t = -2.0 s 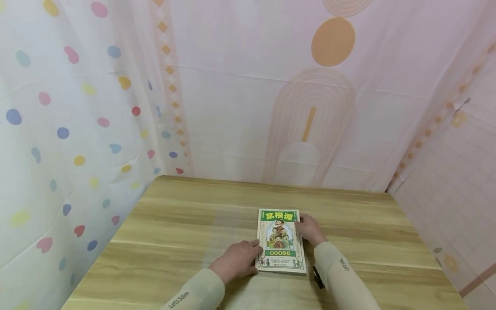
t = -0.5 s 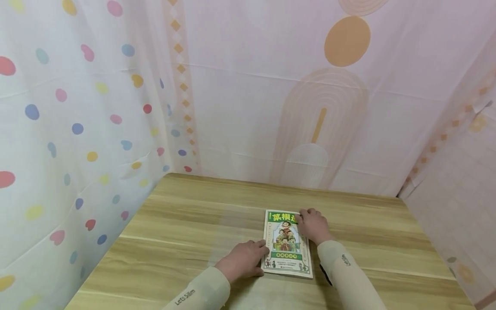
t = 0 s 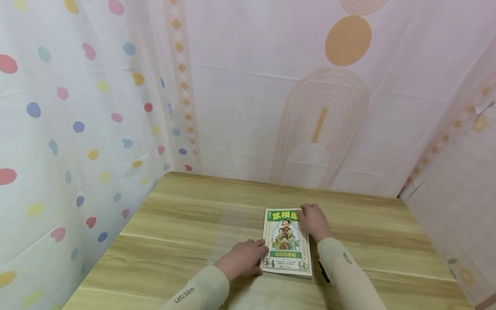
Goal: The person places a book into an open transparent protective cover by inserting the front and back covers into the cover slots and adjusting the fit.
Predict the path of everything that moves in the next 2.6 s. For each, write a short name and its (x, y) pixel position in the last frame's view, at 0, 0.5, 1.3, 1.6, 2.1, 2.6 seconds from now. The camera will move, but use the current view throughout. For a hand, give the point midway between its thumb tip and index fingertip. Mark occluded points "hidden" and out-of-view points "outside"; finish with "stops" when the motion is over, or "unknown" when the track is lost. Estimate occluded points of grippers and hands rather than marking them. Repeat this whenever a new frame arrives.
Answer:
right hand: (287, 208) (288, 213) (289, 224) (288, 221) (285, 221) (283, 210)

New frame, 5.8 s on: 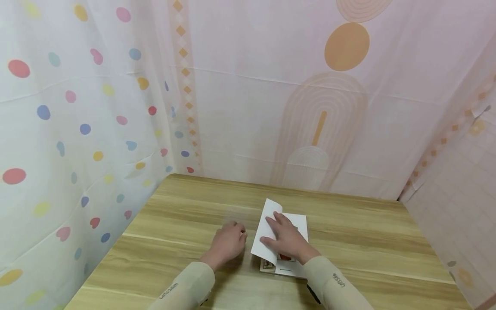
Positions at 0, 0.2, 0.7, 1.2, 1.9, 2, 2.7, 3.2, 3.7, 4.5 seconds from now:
transparent plastic book cover: (247, 237) (247, 237) (244, 237) (246, 237) (246, 236) (246, 235) (244, 232) (244, 231) (241, 229) (237, 228)
left hand: (234, 233) (230, 231) (231, 236) (230, 239) (232, 240) (231, 240) (229, 235) (230, 236) (230, 245) (232, 242)
right hand: (252, 226) (250, 228) (249, 230) (249, 233) (248, 234) (248, 234) (246, 235) (244, 236) stops

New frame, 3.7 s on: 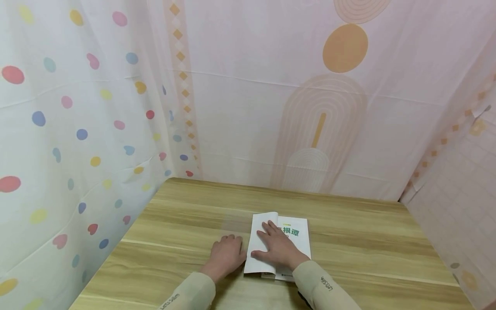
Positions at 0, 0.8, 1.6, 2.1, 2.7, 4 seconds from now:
transparent plastic book cover: (241, 234) (238, 234) (235, 234) (235, 235) (233, 235) (231, 231)

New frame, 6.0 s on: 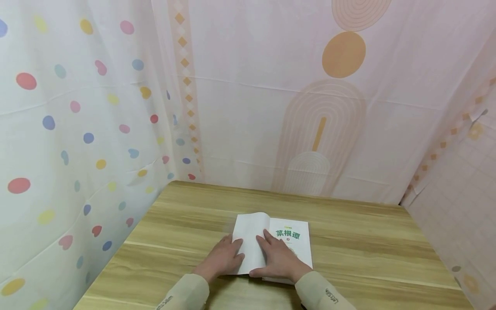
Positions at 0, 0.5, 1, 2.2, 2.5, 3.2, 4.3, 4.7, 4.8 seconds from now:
left hand: (232, 246) (230, 245) (231, 246) (233, 249) (233, 250) (235, 249) (241, 252) stops

